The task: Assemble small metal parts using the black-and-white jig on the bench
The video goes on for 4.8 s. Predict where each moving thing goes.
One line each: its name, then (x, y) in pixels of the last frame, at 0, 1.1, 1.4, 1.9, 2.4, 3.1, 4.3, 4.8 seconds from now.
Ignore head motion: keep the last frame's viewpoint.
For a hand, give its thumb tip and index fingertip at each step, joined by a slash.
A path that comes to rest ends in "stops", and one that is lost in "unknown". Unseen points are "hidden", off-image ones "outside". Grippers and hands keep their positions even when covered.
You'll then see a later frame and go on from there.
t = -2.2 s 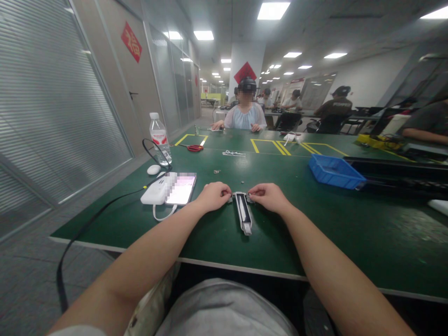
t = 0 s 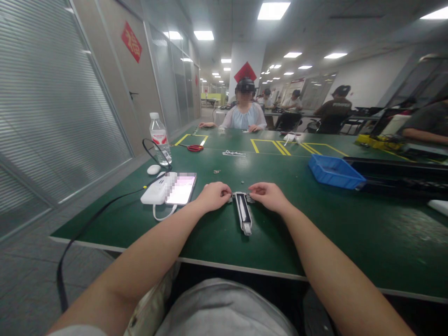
black-and-white jig: (244, 212) (244, 212) (244, 212) (244, 213) (244, 213) (254, 215) (269, 200) (264, 204)
left hand: (229, 196)/(231, 197) (230, 196)/(231, 197) (229, 196)/(231, 196) (229, 196)/(231, 197) (229, 196)/(231, 197) (234, 199)/(234, 200) (243, 182)/(245, 183) (238, 185)/(238, 185)
right hand: (251, 196)/(249, 191) (250, 197)/(248, 194) (251, 197)/(246, 192) (250, 197)/(246, 193) (235, 199)/(244, 190) (240, 201)/(247, 190) (263, 188)/(267, 182) (254, 191)/(258, 183)

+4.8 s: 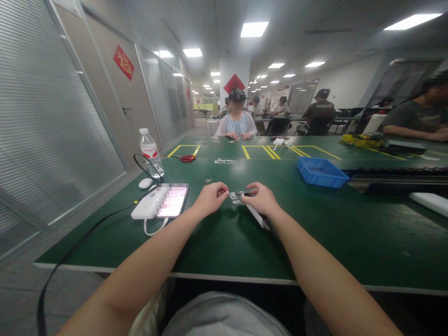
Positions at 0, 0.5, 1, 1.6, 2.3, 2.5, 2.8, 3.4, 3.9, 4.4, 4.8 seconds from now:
left hand: (226, 193)/(227, 193) (229, 200)/(231, 198) (229, 201)/(228, 197) (228, 199)/(230, 196) (229, 197)/(230, 192) (229, 197)/(228, 196) (230, 197)/(230, 191) (230, 201)/(229, 199) stops

